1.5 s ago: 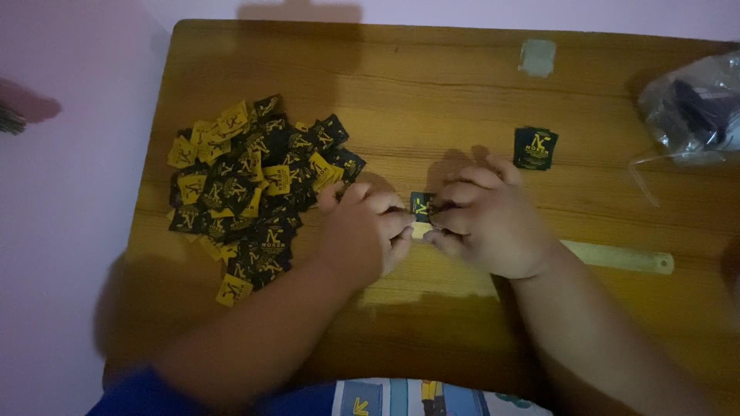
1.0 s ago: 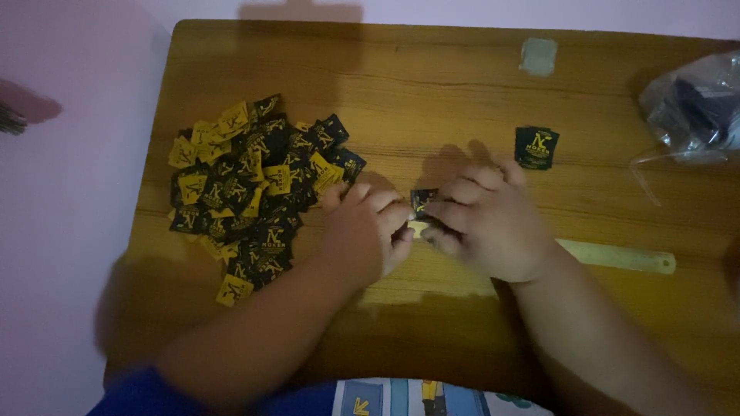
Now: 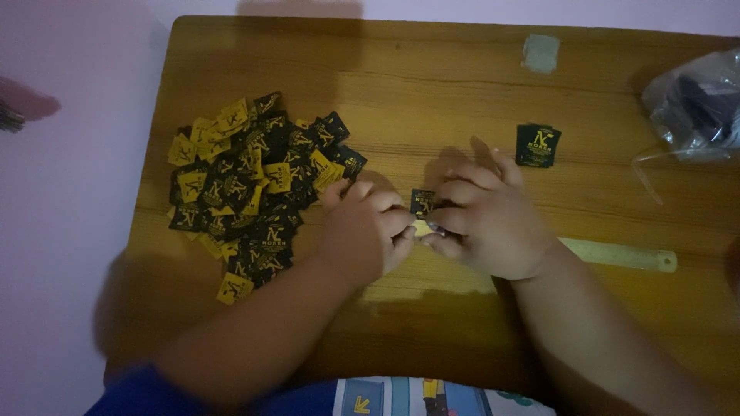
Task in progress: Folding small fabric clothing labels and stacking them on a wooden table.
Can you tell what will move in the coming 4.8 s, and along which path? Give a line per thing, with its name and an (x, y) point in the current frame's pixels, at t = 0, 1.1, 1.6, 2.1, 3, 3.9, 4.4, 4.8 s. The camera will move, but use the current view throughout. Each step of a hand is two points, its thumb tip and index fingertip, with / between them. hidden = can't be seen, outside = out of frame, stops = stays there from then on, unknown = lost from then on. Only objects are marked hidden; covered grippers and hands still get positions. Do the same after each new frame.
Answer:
black and yellow fabric label: (424, 205) (426, 205) (424, 200) (425, 204) (422, 222) (423, 213) (424, 219) (425, 208)
left hand: (412, 225)/(396, 233) (410, 230)/(402, 223) (409, 232)/(410, 199) (413, 230)/(409, 209) (416, 220)/(411, 206) (411, 215)/(414, 213) (415, 216)/(419, 217) (412, 201)/(403, 230)
right hand: (423, 235)/(434, 221) (425, 237)/(440, 218) (420, 244)/(429, 223) (423, 238)/(435, 216) (424, 213)/(428, 210) (430, 213)/(434, 204) (424, 217)/(426, 221) (434, 211)/(438, 205)

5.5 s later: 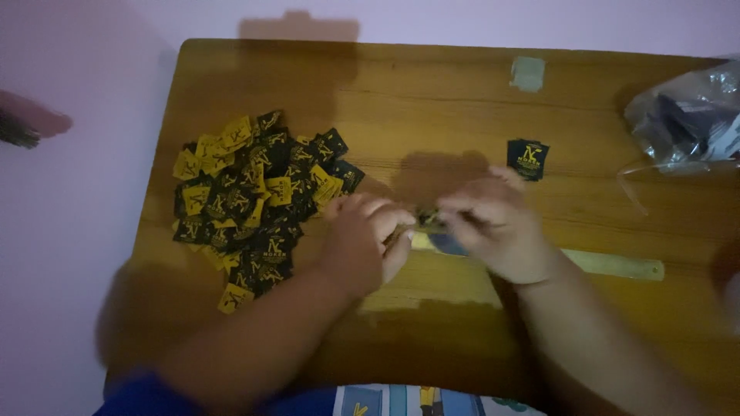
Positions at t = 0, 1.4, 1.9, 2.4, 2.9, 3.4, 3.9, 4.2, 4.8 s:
black and yellow fabric label: (427, 216) (564, 147) (537, 153) (536, 156) stops
black and yellow fabric label: hidden hidden (380, 198) (379, 203) (403, 217) (436, 193) (429, 221) (433, 206) (422, 215)
left hand: (409, 230)/(411, 222) (355, 200)/(366, 184) (365, 189)/(370, 184) (357, 190)/(359, 183) (402, 228)/(398, 193) (352, 198)/(366, 188) (416, 272)/(417, 232) (414, 261)/(411, 221) (413, 251)/(405, 235)
right hand: (445, 213)/(441, 208) (588, 137)/(579, 123) (547, 151)/(555, 110) (470, 190)/(480, 147) (418, 223)/(418, 213) (462, 198)/(450, 197) (438, 226)/(428, 222) (439, 219)/(445, 212) (426, 227)/(435, 224)

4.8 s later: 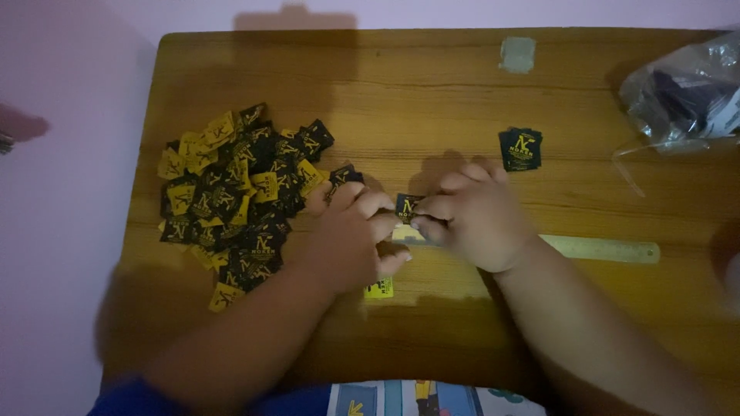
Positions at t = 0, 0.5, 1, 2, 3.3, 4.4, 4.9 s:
right hand: (415, 220)/(425, 217) (419, 217)/(428, 213) (421, 220)/(426, 213) (407, 238)/(411, 219) (425, 228)/(423, 223) stops

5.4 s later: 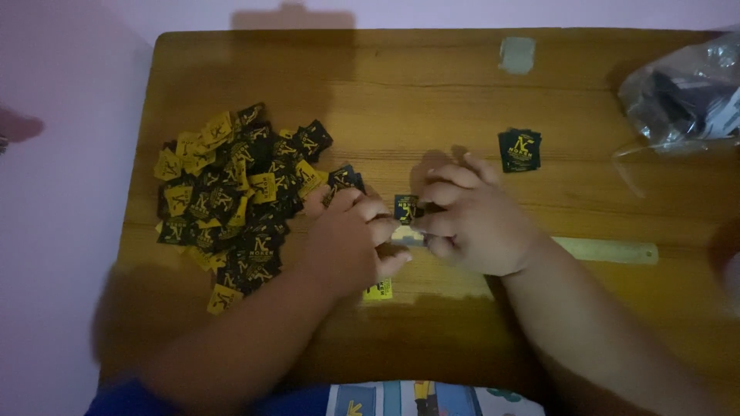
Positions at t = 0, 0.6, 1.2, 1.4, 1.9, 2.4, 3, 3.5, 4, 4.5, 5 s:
black and yellow fabric label: (406, 209) (405, 206) (404, 204) (410, 209) (414, 213) (412, 216) (413, 225) (410, 236) (408, 214) (409, 235) (405, 227)
left hand: (408, 251)/(395, 234) (407, 258)/(398, 236) (402, 250)/(395, 214) (404, 254)/(395, 223) (407, 251)/(401, 231) (406, 250)/(403, 226) (406, 220)/(405, 214) (405, 234)/(403, 232) (394, 222)/(390, 223) (406, 239)/(402, 239) (395, 218)/(392, 218)
right hand: (421, 234)/(422, 228) (415, 228)/(423, 219) (417, 232)/(415, 218) (425, 227)/(422, 218) (422, 228)/(428, 220) (421, 225)/(423, 210) (407, 235)/(405, 211) (420, 229)/(425, 230) (429, 215)/(422, 208) (409, 231)/(412, 235) (414, 228)/(413, 222)

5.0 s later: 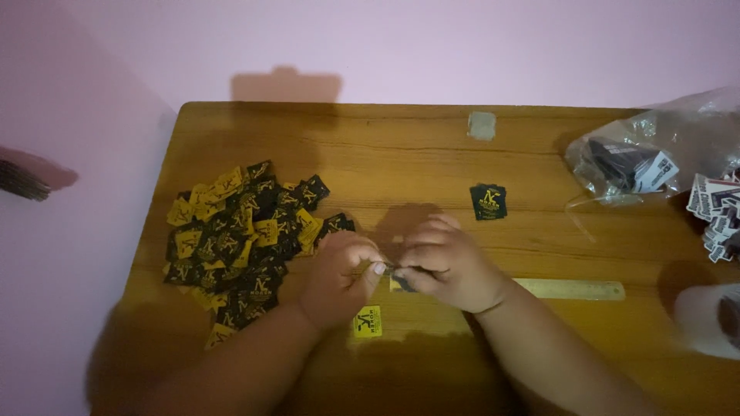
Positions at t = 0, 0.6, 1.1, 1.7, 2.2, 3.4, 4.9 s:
black and yellow fabric label: (391, 266) (391, 273) (393, 261) (393, 274) (397, 268) (482, 192) (485, 202)
left hand: (381, 257)/(379, 258) (390, 261)/(383, 279) (377, 256)/(373, 266) (393, 264)/(378, 285) (390, 266)/(382, 286) (396, 308)/(397, 292) (393, 316)/(398, 281)
right hand: (398, 267)/(398, 262) (399, 266)/(402, 268) (402, 263)/(399, 254) (392, 275)/(398, 274) (402, 267)/(400, 261) (498, 188)/(496, 187) (496, 188)/(506, 163)

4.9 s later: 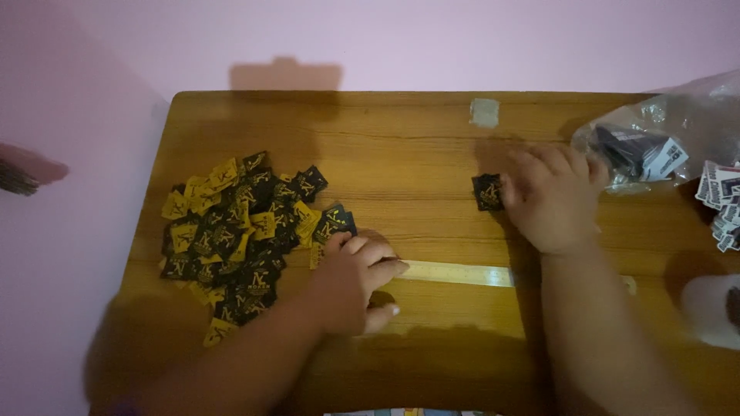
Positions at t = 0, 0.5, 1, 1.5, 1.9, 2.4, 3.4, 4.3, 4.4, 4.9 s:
black and yellow fabric label: hidden (390, 294) (393, 260) (397, 246) (415, 245) (404, 250) stops
left hand: (394, 309)/(400, 274) (381, 294)/(400, 269) (381, 262)/(388, 251) (386, 261)/(383, 231) (397, 285)/(400, 268) (396, 282)/(391, 267) (391, 281)/(386, 266) (396, 285)/(388, 275) (395, 277)/(387, 268) (355, 240)/(344, 212)
right hand: (500, 178)/(510, 151) (498, 192)/(499, 178) (403, 277)/(407, 254) (417, 247)/(405, 246) (409, 257)/(424, 256) (407, 264)/(415, 260) (409, 275)/(432, 266) (409, 271)/(432, 260) (414, 279)/(432, 267) (415, 262)/(428, 261)

